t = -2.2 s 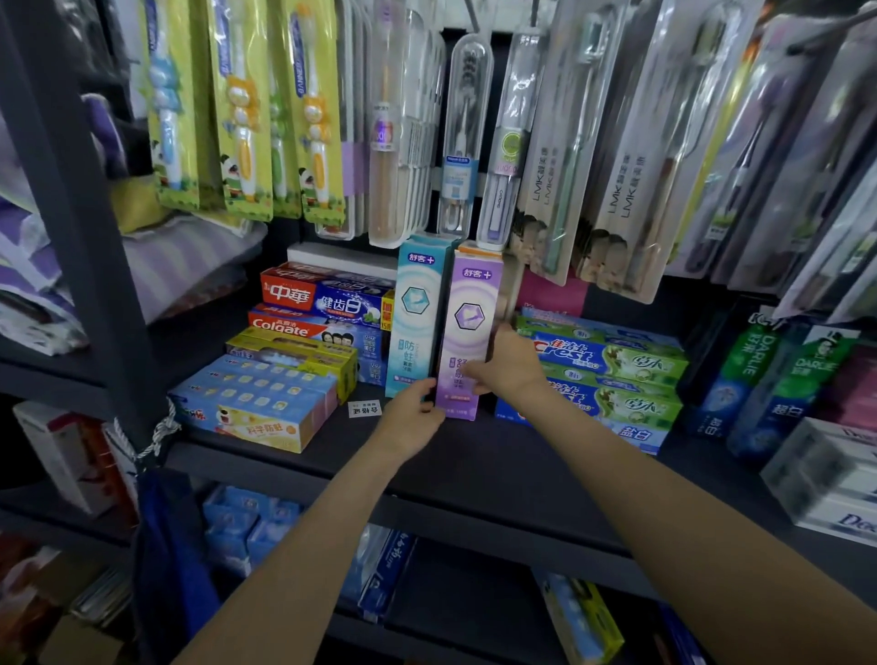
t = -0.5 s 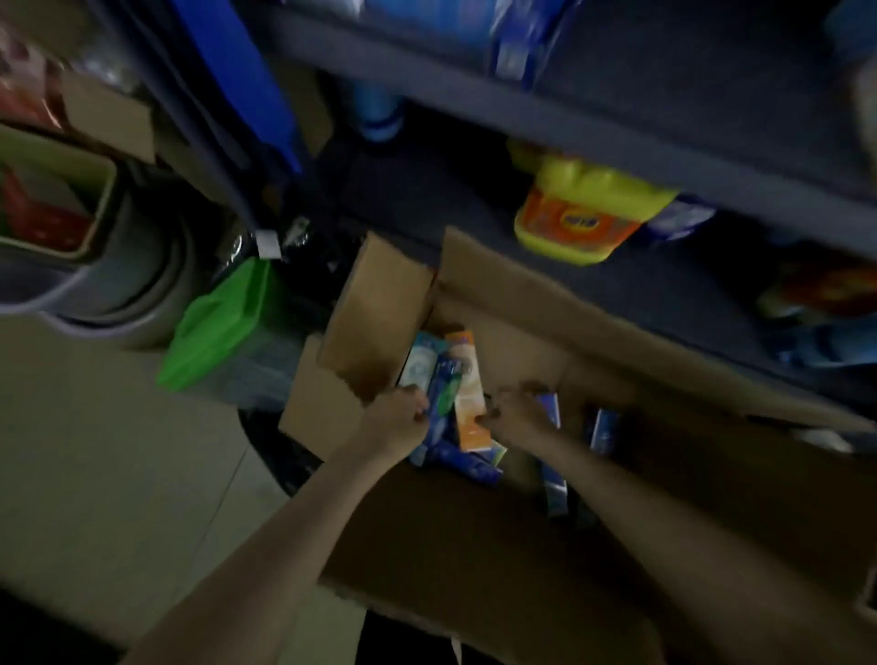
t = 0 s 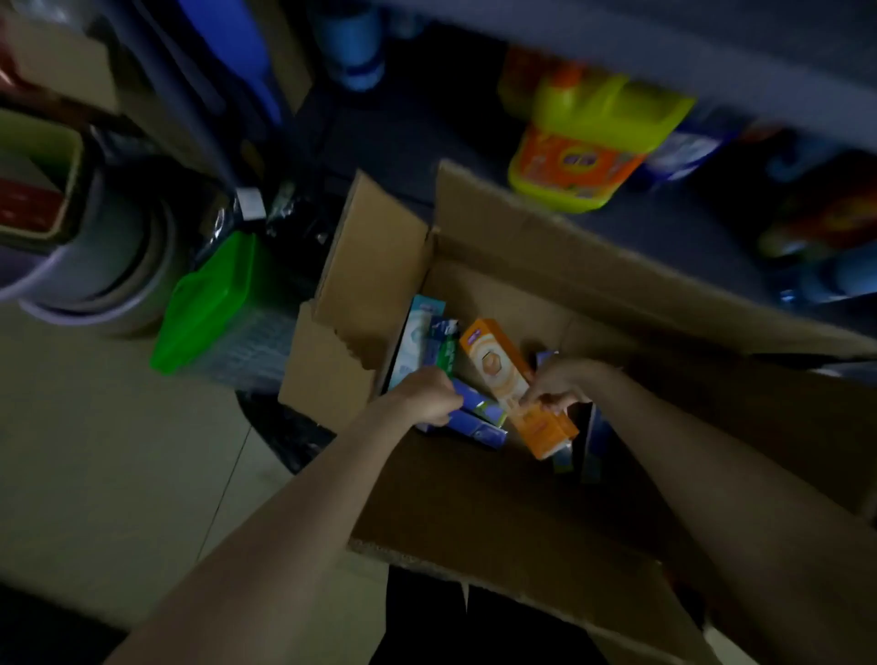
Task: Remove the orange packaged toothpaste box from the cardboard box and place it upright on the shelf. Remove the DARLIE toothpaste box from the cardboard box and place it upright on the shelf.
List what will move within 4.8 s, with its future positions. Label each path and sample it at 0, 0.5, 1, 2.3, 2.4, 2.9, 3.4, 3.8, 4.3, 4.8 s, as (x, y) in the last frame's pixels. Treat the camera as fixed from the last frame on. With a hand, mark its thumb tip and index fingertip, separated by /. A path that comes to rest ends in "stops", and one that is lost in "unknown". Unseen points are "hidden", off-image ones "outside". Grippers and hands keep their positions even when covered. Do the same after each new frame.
green and blue DARLIE toothpaste box: (441, 351) (441, 351) (441, 351) (441, 351) (441, 351) (441, 351) (459, 381) (557, 388) hidden hidden

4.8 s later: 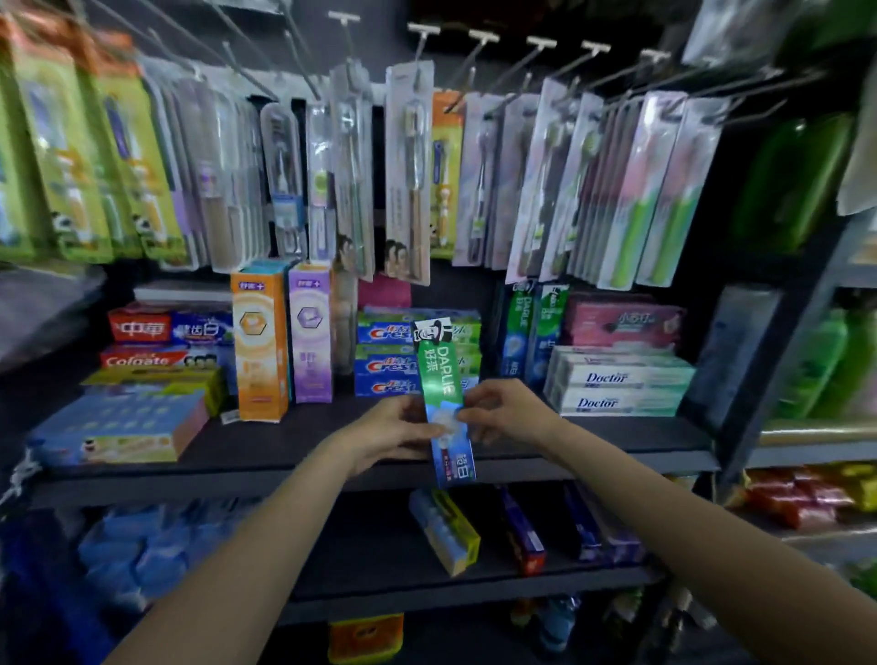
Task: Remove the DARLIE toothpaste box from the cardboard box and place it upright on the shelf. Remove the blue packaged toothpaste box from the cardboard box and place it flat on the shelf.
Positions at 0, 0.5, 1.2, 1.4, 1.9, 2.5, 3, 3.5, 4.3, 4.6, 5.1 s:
green and blue DARLIE toothpaste box: (444, 400) (536, 355) (542, 345) (525, 363) (523, 344) (519, 340) stops
blue toothpaste box with green end: outside outside outside outside outside outside outside outside outside (426, 581) (405, 420)
left hand: (447, 430)/(447, 411) (537, 377)/(527, 363) (536, 380)/(534, 362) (520, 394)/(513, 377) (508, 381)/(500, 354) (496, 383)/(497, 366) (461, 570)/(472, 568) outside outside (391, 489)/(392, 497) (323, 354)/(333, 369)
right hand: (454, 418)/(461, 407) (522, 349)/(552, 348) (562, 308)/(570, 304) (549, 311)/(564, 306) (516, 309)/(548, 295) (518, 321)/(550, 302) (462, 527)/(473, 523) outside outside (401, 558)/(399, 544) (509, 483)/(493, 467)

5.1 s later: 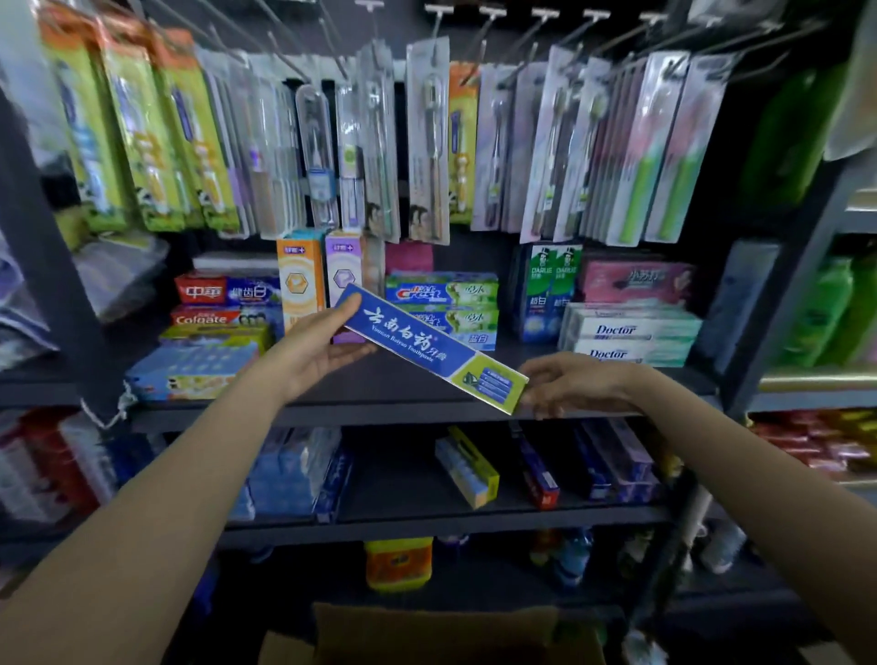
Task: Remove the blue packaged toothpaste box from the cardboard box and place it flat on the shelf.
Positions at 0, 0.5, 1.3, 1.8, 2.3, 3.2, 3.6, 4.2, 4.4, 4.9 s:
blue toothpaste box with green end: (430, 348) (446, 341) (459, 350) (498, 345) stops
blue toothpaste box with green end: outside outside outside outside outside outside (417, 618) (449, 349) (475, 336) (509, 314)
left hand: (362, 296)/(371, 309) (392, 329)/(392, 327) (395, 364)/(401, 358) (456, 366)/(441, 340) (463, 480)/(474, 467) outside (387, 557)/(381, 560) (383, 340)/(384, 337) (410, 345)/(407, 330) (449, 329)/(438, 315)
right hand: (519, 405)/(506, 395) (512, 355)/(526, 346) (513, 356)/(511, 346) (551, 355)/(556, 338) (503, 449)/(495, 462) outside (390, 578)/(391, 561) (503, 378)/(511, 355) (529, 352)/(533, 330) (554, 325)/(556, 304)

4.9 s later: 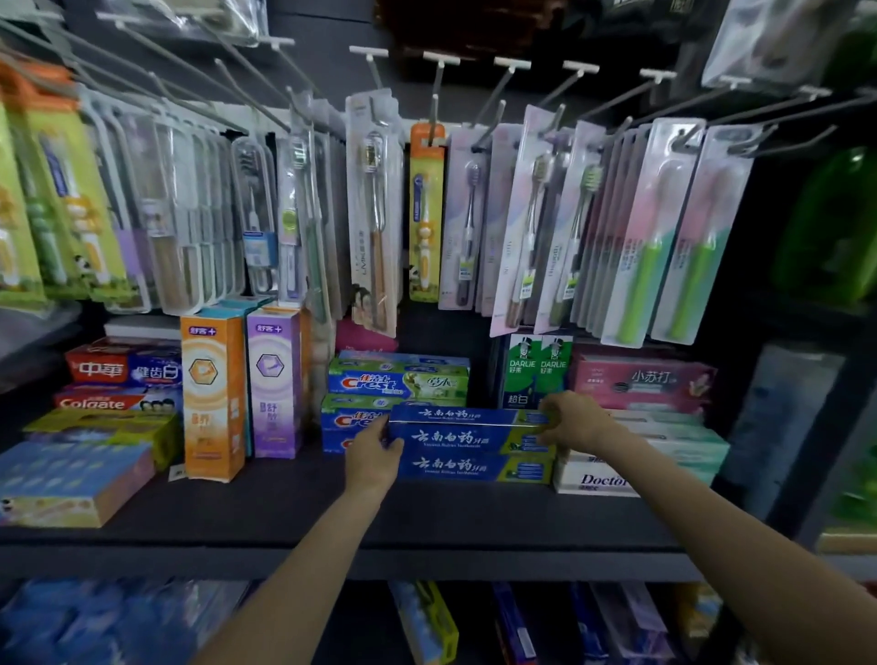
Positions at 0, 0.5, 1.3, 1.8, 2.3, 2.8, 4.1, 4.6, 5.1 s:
blue toothpaste box with green end: hidden hidden outside outside outside (338, 641) (475, 469) (460, 480) (471, 488)
left hand: (398, 438)/(389, 414) (391, 454)/(380, 421) outside outside outside (303, 633)/(332, 584) (412, 476)/(418, 450) (391, 446)/(392, 448) (421, 487)/(382, 441)
right hand: (535, 438)/(540, 407) (536, 426)/(525, 395) outside outside outside (416, 657)/(421, 641) (538, 441)/(537, 445) (522, 494)/(529, 457) (553, 489)/(542, 469)

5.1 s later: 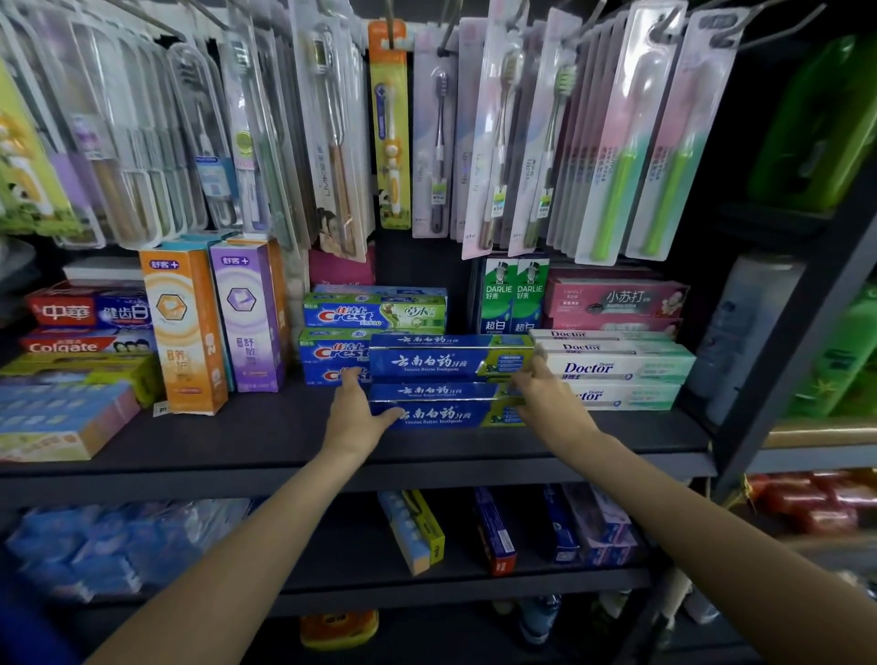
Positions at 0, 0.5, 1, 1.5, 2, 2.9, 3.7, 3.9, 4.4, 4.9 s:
dark blue toothpaste box: outside outside outside outside outside (409, 451) (444, 374) stops
left hand: (401, 408)/(361, 369) outside outside outside outside (316, 455)/(344, 451) (398, 389)/(367, 330) (393, 405)/(361, 359) (390, 391)/(364, 355) (392, 390)/(374, 357)
right hand: (527, 404)/(517, 387) outside outside outside outside (437, 399)/(448, 407) (488, 373)/(484, 332) (484, 379)/(477, 334) (489, 400)/(473, 324) (492, 396)/(480, 325)

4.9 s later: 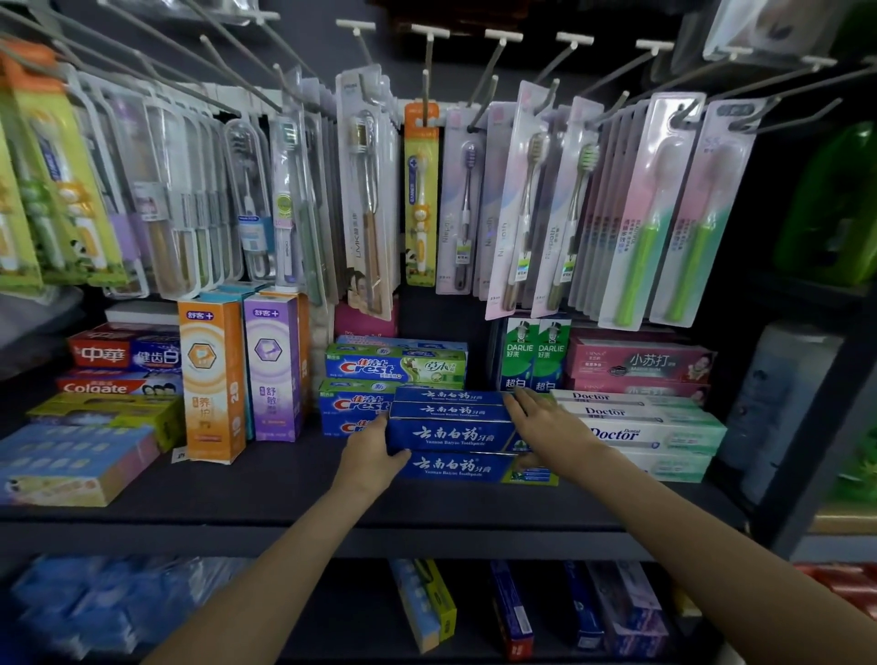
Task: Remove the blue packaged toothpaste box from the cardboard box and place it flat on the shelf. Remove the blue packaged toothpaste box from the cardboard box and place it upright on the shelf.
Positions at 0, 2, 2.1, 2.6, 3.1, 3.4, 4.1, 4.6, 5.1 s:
dark blue toothpaste box: (459, 429) (490, 425) stops
teal toothpaste box: hidden outside outside (235, 529) (232, 501) (227, 481) (269, 385) stops
left hand: (409, 449)/(393, 412) outside outside (201, 590)/(214, 550) (194, 553)/(213, 486) (196, 520)/(213, 466) (236, 427)/(242, 405) (232, 426)/(246, 399) (220, 444)/(232, 418)
right hand: (511, 460)/(501, 385) outside outside (298, 479)/(298, 398) (228, 471)/(255, 362) (222, 441)/(250, 369) (264, 354)/(277, 310) (265, 351)/(278, 303) (262, 356)/(293, 316)

